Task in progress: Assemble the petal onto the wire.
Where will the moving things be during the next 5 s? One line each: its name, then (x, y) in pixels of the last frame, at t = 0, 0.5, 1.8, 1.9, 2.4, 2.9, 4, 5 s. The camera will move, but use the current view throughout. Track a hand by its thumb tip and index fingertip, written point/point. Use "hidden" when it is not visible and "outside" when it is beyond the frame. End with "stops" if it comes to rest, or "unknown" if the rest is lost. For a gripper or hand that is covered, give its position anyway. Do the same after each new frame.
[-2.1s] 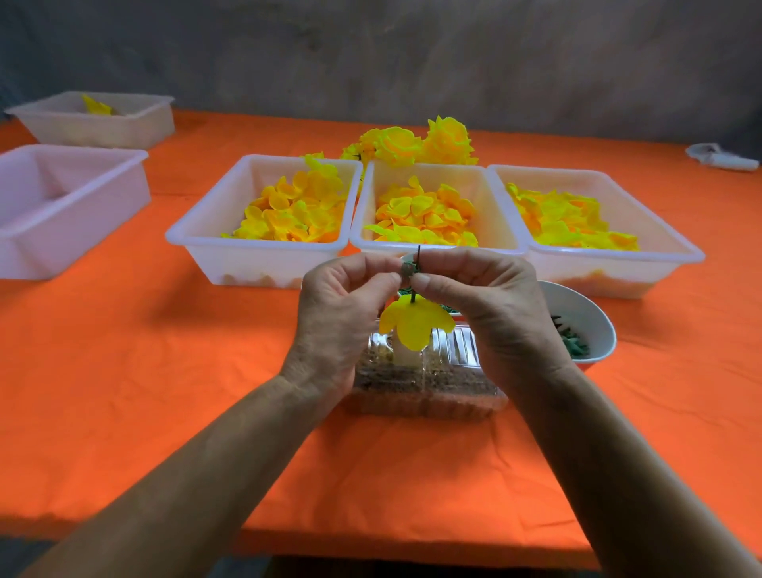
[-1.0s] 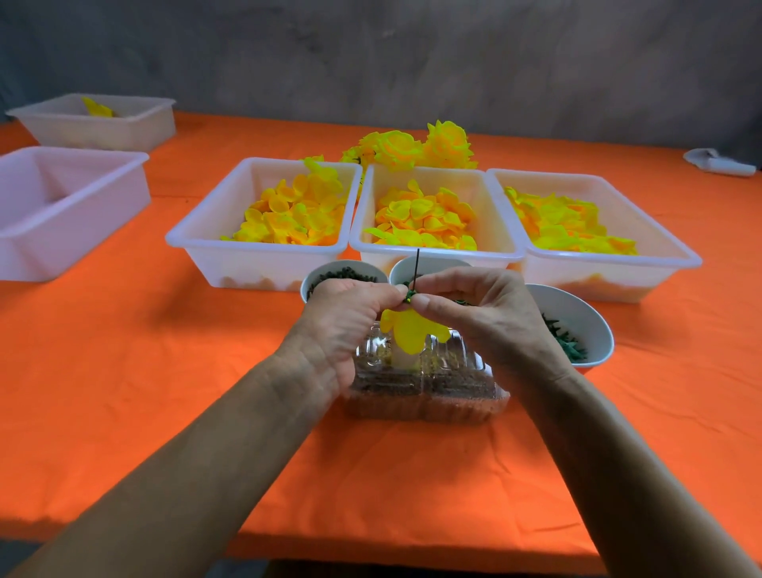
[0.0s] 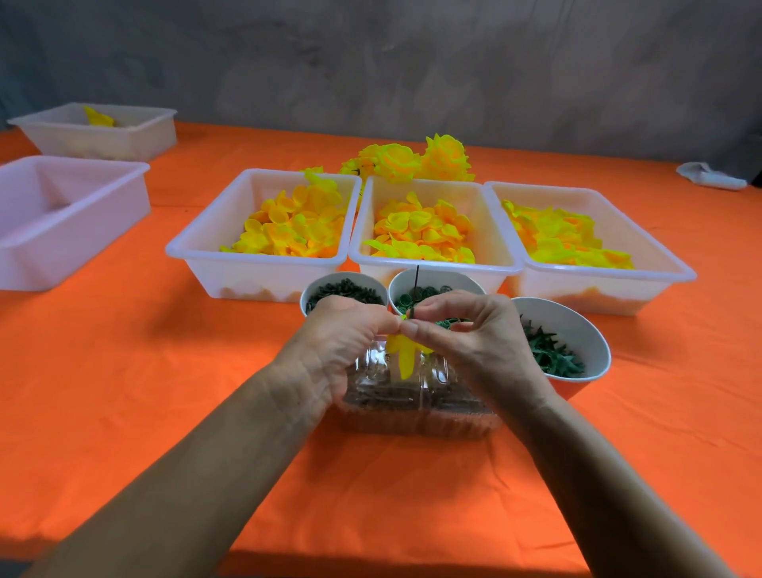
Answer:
small yellow fabric petal layer: hidden hidden (403, 215) (426, 203) (441, 198) (421, 232) (423, 273) (427, 272)
left hand: (410, 326)/(401, 318) (412, 304)/(410, 303) (420, 314)/(409, 320) (420, 315)/(406, 321) (423, 316)/(411, 319) (412, 226)/(400, 158) (410, 265)/(404, 260) (391, 248)/(387, 269)
right hand: (395, 324)/(409, 319) (415, 319)/(416, 315) (413, 213)/(412, 217) (430, 209)/(432, 200) (442, 207)/(444, 191) (424, 234)/(431, 220) (435, 268)/(423, 261) (457, 277)/(455, 244)

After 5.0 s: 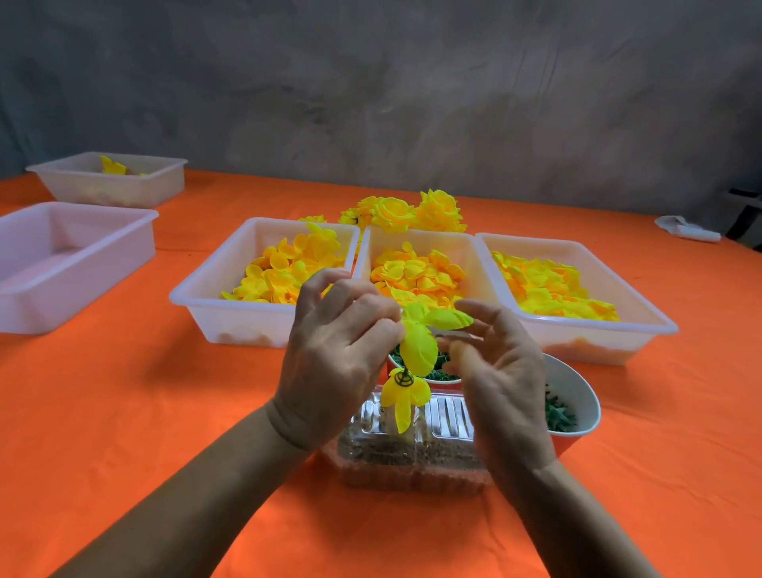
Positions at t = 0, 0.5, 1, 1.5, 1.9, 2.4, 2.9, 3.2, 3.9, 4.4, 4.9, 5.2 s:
small yellow fabric petal layer: (421, 329) (414, 329) (412, 328) (410, 332) (410, 333) (413, 337) (413, 338) (414, 333) (410, 338) (416, 339) (421, 346) (412, 331)
left hand: (388, 306)/(384, 326) (387, 300)/(387, 304) (401, 309)/(397, 311) (403, 312)/(392, 322) (400, 311)/(393, 321) (402, 313)/(395, 312) (401, 311)/(392, 320) (400, 314)/(393, 329) (397, 310)/(394, 314) (401, 311)/(394, 326) (401, 323)/(401, 323) (400, 321)/(398, 329)
right hand: (450, 333)/(448, 303) (413, 317)/(419, 302) (417, 328)/(418, 307) (405, 326)/(419, 308) (407, 326)/(420, 312) (407, 321)/(418, 309) (406, 323)/(418, 307) (407, 328)/(424, 311) (404, 322)/(416, 313) (403, 327)/(413, 311) stops

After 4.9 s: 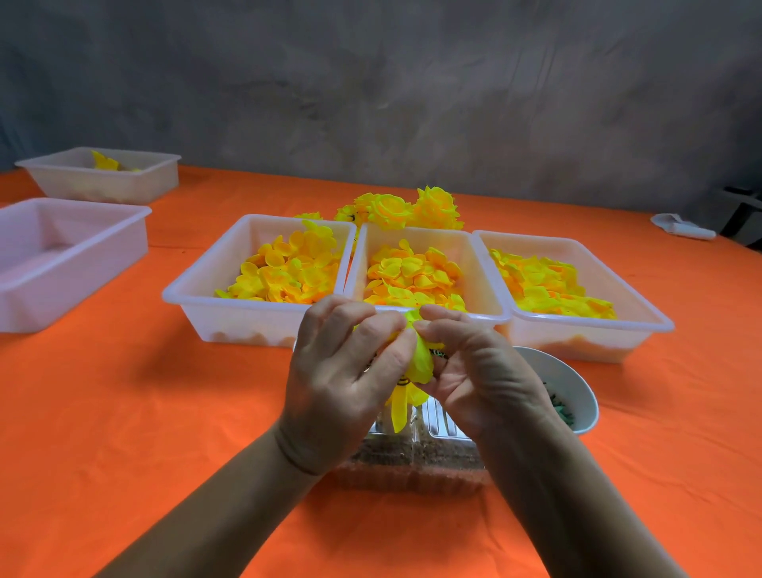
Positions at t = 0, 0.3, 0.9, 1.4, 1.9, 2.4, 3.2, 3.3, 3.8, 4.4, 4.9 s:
small yellow fabric petal layer: (418, 346) (409, 330) (422, 308) (414, 289) (427, 282) (408, 309) (393, 331) (389, 343) (397, 348) (401, 376) (404, 374)
left hand: (398, 322)/(398, 322) (397, 320)/(395, 328) (422, 299)/(428, 296) (406, 287)/(405, 266) (403, 305)/(394, 296) (416, 334)/(412, 332) (400, 332)/(380, 307) (385, 330)/(386, 291) (397, 316)/(392, 318) (380, 343)/(381, 356) (389, 340)/(387, 351)
right hand: (405, 329)/(413, 310) (402, 331)/(415, 310) (417, 299)/(412, 297) (420, 288)/(413, 297) (430, 288)/(427, 278) (413, 320)/(406, 313) (421, 325)/(408, 324) (423, 323)/(412, 324) (423, 319)/(415, 323) (425, 356)/(415, 363) (423, 352)/(415, 356)

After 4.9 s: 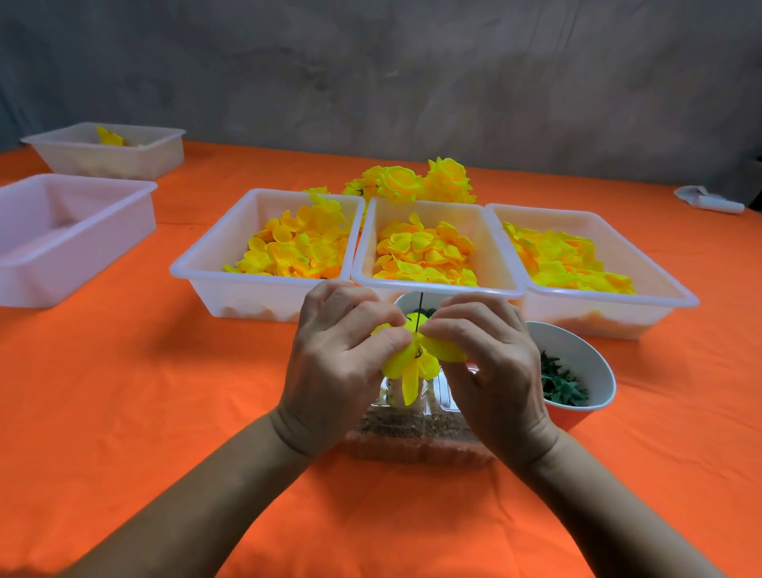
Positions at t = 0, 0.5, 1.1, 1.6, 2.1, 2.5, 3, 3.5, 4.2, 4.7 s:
small yellow fabric petal layer: (416, 347) (414, 361) stops
rounded yellow fabric petal layer: hidden hidden hidden hidden hidden (449, 221) (436, 226) (435, 241) (423, 286) (423, 294)
left hand: (400, 312)/(398, 324) (394, 332)/(393, 342) (426, 344)/(412, 339) (427, 341)/(410, 347) (426, 337)/(413, 337) (426, 340)/(412, 347) (441, 228)/(411, 196) (421, 235)/(415, 224) (409, 285)/(372, 235) (424, 289)/(417, 264)
right hand: (435, 325)/(427, 329) (440, 334)/(425, 344) (432, 372)/(419, 351) (417, 255)/(420, 251) (427, 268)/(428, 274) (452, 201)/(454, 200) (426, 203)/(425, 206) (430, 251)/(425, 246) (420, 287)/(422, 292) (425, 295)/(417, 297)

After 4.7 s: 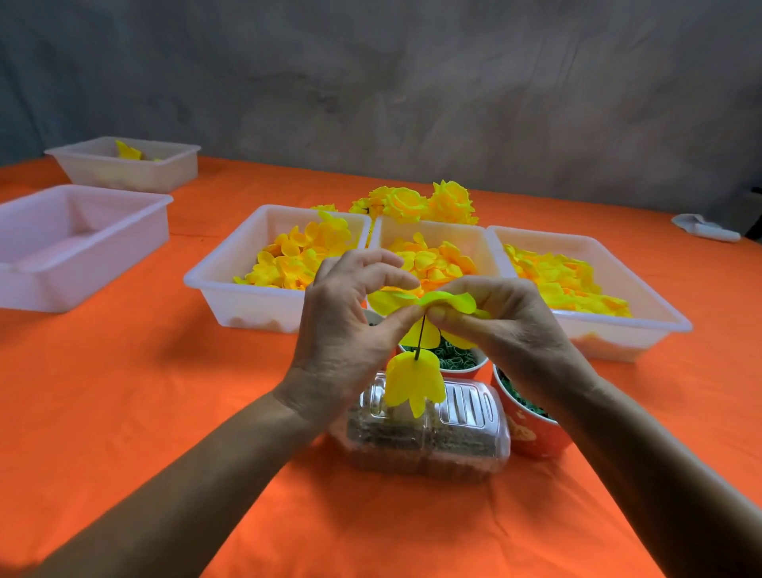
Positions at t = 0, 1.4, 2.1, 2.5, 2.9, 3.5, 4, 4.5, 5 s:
rounded yellow fabric petal layer: (426, 310) (427, 328) (419, 354) (420, 365) (418, 371) (421, 374) (426, 376) (424, 369) (424, 369)
left hand: (428, 305)/(421, 281) (398, 310)/(395, 329) (395, 321)/(396, 330) (392, 333)/(398, 344) (394, 345)/(397, 355) (432, 356)/(426, 347) (429, 361)/(415, 361) (432, 357)/(410, 360) (430, 356)/(409, 360)
right hand: (428, 311)/(420, 313) (436, 327)/(432, 316) (437, 339)/(435, 343) (434, 343)/(427, 348) (441, 354)/(428, 359) (446, 360)/(425, 356) (463, 378)/(432, 348) (564, 300)/(544, 283) (555, 285)/(550, 290)

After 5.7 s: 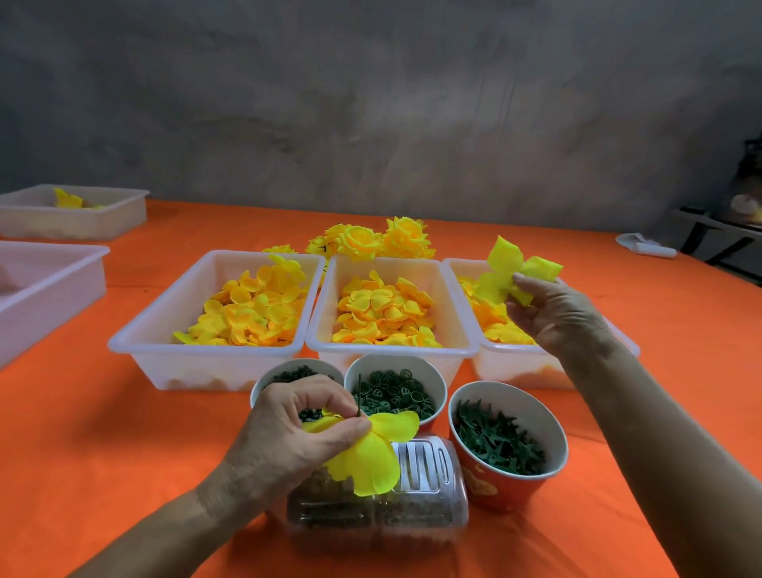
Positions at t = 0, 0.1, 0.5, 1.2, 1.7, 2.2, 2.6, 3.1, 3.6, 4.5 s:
squarish yellow fabric petal layer: (513, 274) (488, 282) (427, 293) (382, 333) (361, 345) (354, 306) (373, 289) (354, 321) (367, 332) (370, 354)
left hand: (372, 423)/(359, 421) (371, 424)/(360, 423) (372, 427)/(361, 416) (352, 331)/(345, 336) (333, 330)/(313, 318) (339, 300)/(328, 279) (318, 262)/(321, 267) (339, 311)/(337, 290) (350, 306)/(342, 305) (371, 382)/(361, 391)
right hand: (509, 278)/(523, 274) (486, 287)/(492, 278) (419, 296)/(420, 280) (390, 329)/(390, 315) (398, 316)/(399, 331) (375, 320)/(382, 317) (386, 314)/(382, 280) (394, 359)/(414, 259) (384, 325)/(373, 319) (375, 376)/(361, 369)

